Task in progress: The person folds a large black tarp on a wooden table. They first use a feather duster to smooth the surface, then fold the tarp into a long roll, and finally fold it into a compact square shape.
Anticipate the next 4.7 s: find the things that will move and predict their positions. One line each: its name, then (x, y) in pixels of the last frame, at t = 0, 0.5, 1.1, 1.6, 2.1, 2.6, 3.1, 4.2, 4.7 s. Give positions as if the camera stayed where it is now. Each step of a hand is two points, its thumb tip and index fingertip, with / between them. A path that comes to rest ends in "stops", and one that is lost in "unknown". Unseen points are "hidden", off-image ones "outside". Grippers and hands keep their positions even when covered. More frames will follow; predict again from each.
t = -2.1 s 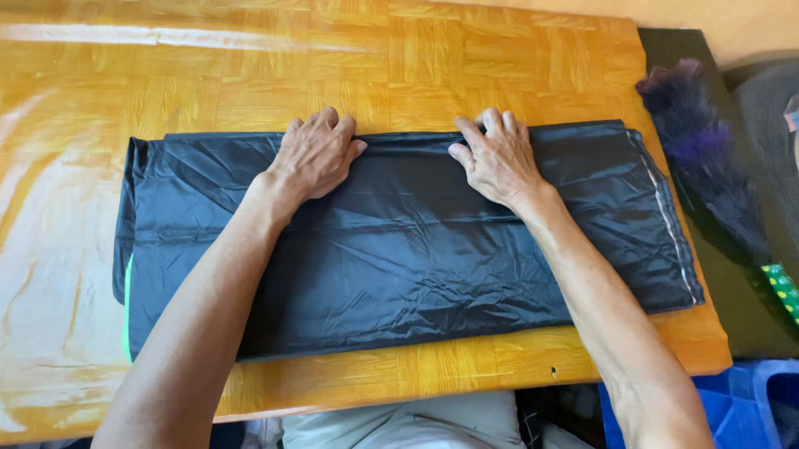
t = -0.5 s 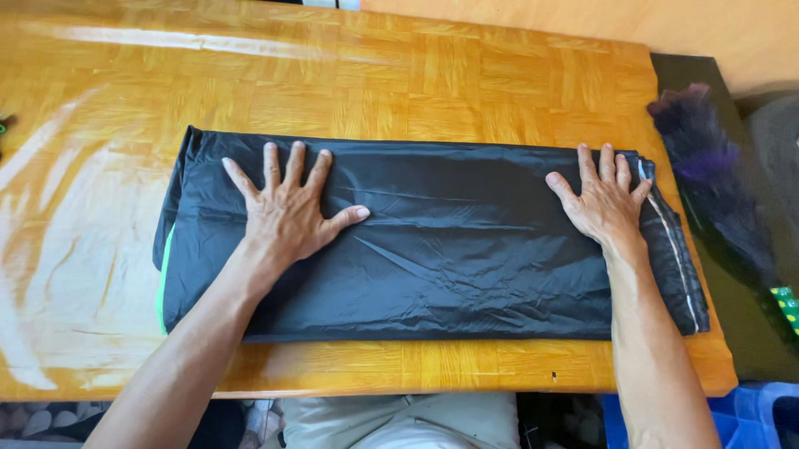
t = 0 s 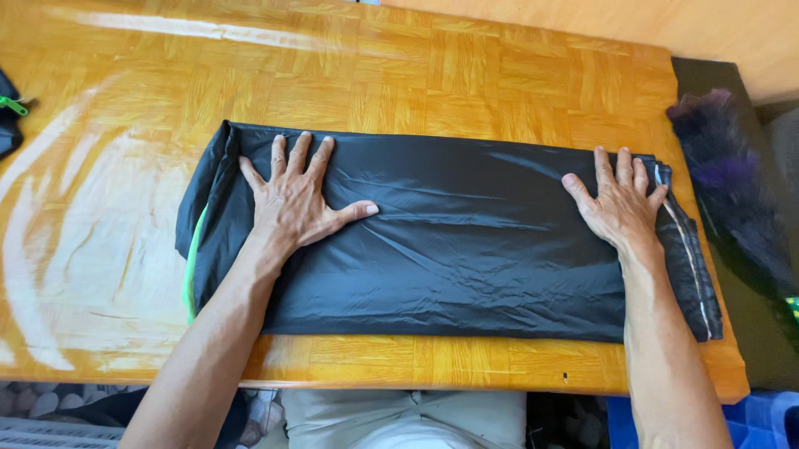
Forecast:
left hand: (374, 208)/(332, 138) (374, 208)/(333, 139) (366, 194)/(329, 138) (323, 156)/(292, 125) (296, 143)/(251, 113) (227, 114)/(218, 104) (230, 115)/(222, 108) (326, 175)/(288, 133) (331, 177)/(262, 119)
right hand: (567, 176)/(600, 149) (493, 195)/(524, 137) (353, 223)/(367, 160) (349, 221)/(368, 159) (349, 218)/(368, 158) (350, 221)/(368, 159) (341, 220)/(366, 158) (330, 206)/(358, 142) (329, 206)/(359, 141)

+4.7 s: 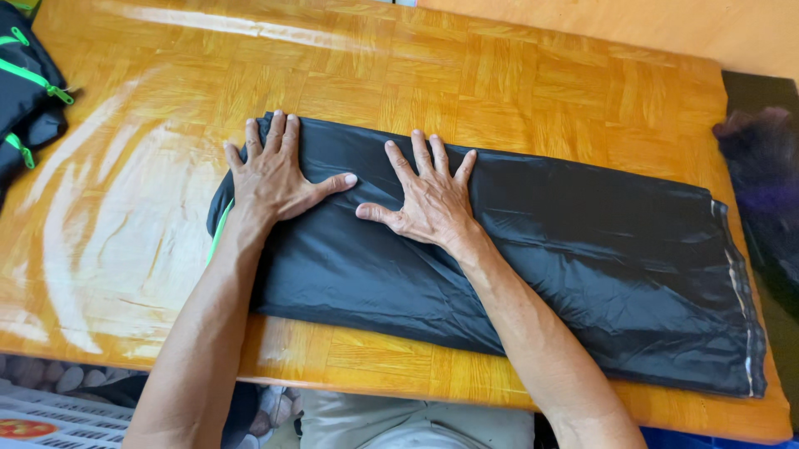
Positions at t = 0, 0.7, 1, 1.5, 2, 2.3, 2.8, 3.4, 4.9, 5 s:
left hand: (359, 180)/(293, 119) (340, 166)/(296, 119) (363, 210)/(344, 165) (264, 218)/(228, 187) (199, 282)/(187, 257) (195, 277)/(185, 250) (205, 280)/(202, 254) (199, 280)/(164, 283) (359, 178)/(322, 124) (358, 179)/(324, 123)
right hand: (355, 210)/(389, 145) (333, 261)/(351, 189) (333, 268)/(350, 189) (329, 272)/(349, 191) unknown

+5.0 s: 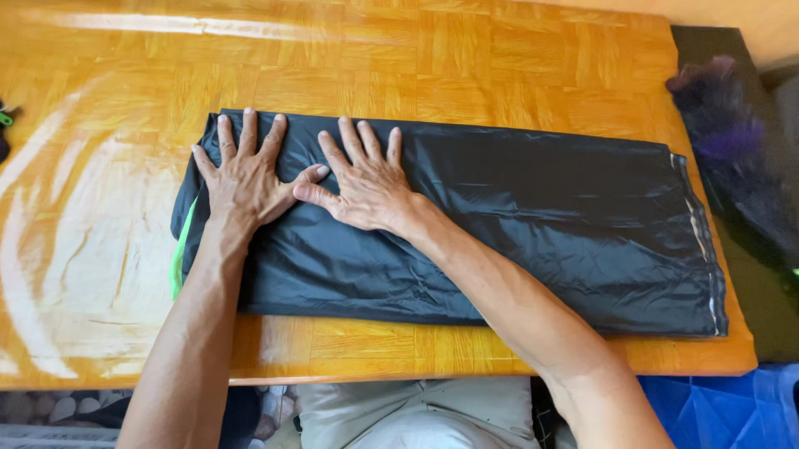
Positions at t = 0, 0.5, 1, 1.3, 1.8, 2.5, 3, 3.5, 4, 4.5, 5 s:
left hand: (320, 170)/(280, 117) (326, 169)/(273, 116) (328, 168)/(272, 114) (329, 169)/(273, 113) (331, 168)/(273, 113) (336, 168)/(278, 113) (334, 170)/(276, 114) (329, 171)/(276, 112) (331, 170)/(272, 113) (369, 202)/(333, 139) (351, 264)/(303, 218)
right hand: (298, 191)/(327, 136) (396, 171)/(437, 131) (556, 172)/(602, 142) (574, 166)/(630, 144) (316, 248)/(352, 175) (611, 236)/(656, 205) (431, 321)/(447, 232) (628, 299)/(664, 255) (418, 225)/(428, 159) (400, 222)/(408, 173) (400, 227)/(407, 174)

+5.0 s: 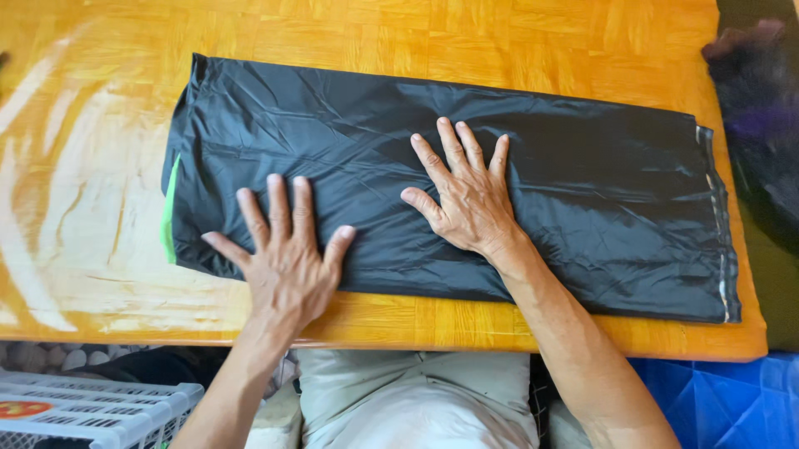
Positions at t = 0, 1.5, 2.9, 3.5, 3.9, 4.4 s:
black tarp with green trim: (449, 193) (418, 183) (423, 185) (421, 183) (407, 184) (407, 226)
left hand: (353, 231)/(304, 181) (394, 168)/(405, 123) (413, 192)/(402, 160) (428, 219)/(405, 175) (446, 269)/(408, 183) (428, 292)/(404, 246)
right hand: (405, 195)/(415, 139) (402, 169)/(408, 121) (517, 141)/(536, 84) (418, 113)/(428, 94) (422, 130)/(452, 114) (416, 267)/(418, 261)

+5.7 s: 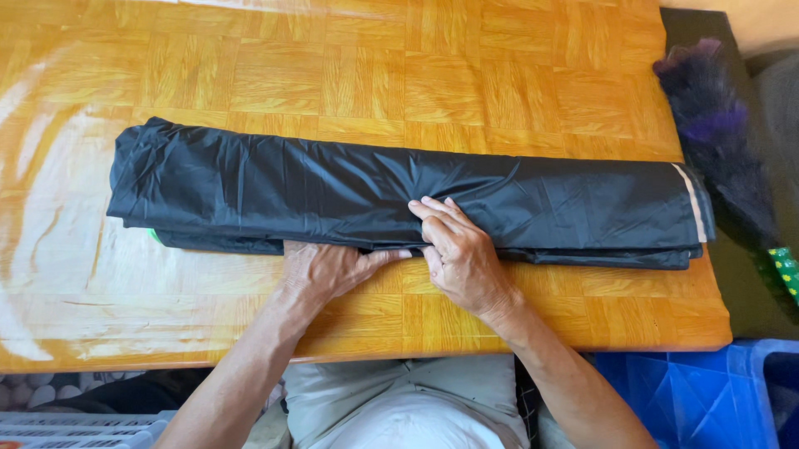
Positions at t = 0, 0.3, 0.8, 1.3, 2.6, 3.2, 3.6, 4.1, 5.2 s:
black tarp with green trim: (406, 202) (405, 199) (412, 201) (414, 206) (430, 206) (427, 208) (430, 210) (424, 209) (418, 206)
left hand: (415, 245)/(382, 190) (372, 249)/(336, 201) (254, 207)/(203, 201) (255, 224)/(196, 194) (290, 163)/(230, 134) (257, 165)/(204, 133) (210, 146)/(191, 129) (176, 115)/(167, 132) (171, 120)/(148, 123)
right hand: (427, 241)/(430, 243) (426, 240)/(428, 245) (424, 242)/(426, 243) (345, 214)/(361, 152) (339, 231)/(353, 159) (270, 204)/(283, 154) (236, 215)/(239, 156) (229, 220)/(237, 153) (229, 220)/(236, 152)

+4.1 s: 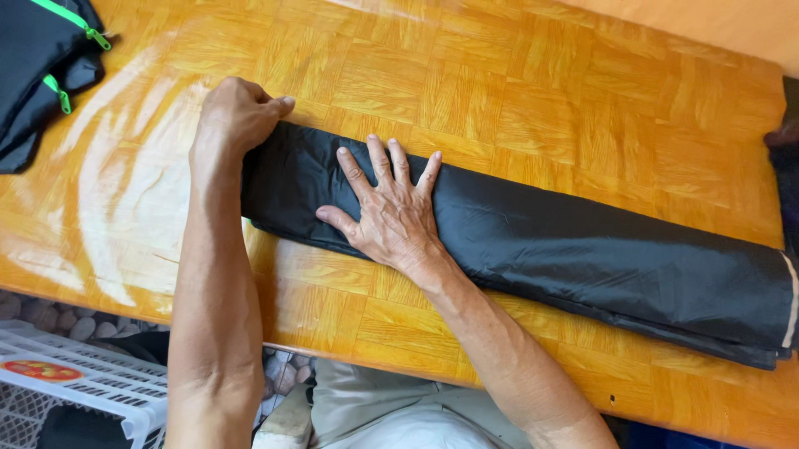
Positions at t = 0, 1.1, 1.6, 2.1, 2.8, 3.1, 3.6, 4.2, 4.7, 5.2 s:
black tarp with green trim: (502, 237) (499, 234) (501, 234) (502, 233) (511, 237) (508, 233) (472, 225) (449, 220) (452, 224) (460, 224)
left hand: (285, 100)/(271, 114) (281, 105)/(261, 104) (278, 103)/(247, 111) (261, 91)/(254, 97) (356, 183)/(324, 117) (360, 183)/(326, 116) (403, 269)/(421, 201) (468, 254)/(481, 184) (485, 262)/(487, 194) (542, 267)/(556, 204)
right hand: (320, 211)/(340, 148) (320, 211)/(340, 147) (309, 240)/(340, 145) (308, 240)/(338, 146) (315, 243)/(350, 149) (417, 270)/(438, 174) (431, 269)/(465, 177) (435, 274)/(487, 174) (512, 257)/(570, 196) (581, 252)/(628, 212)

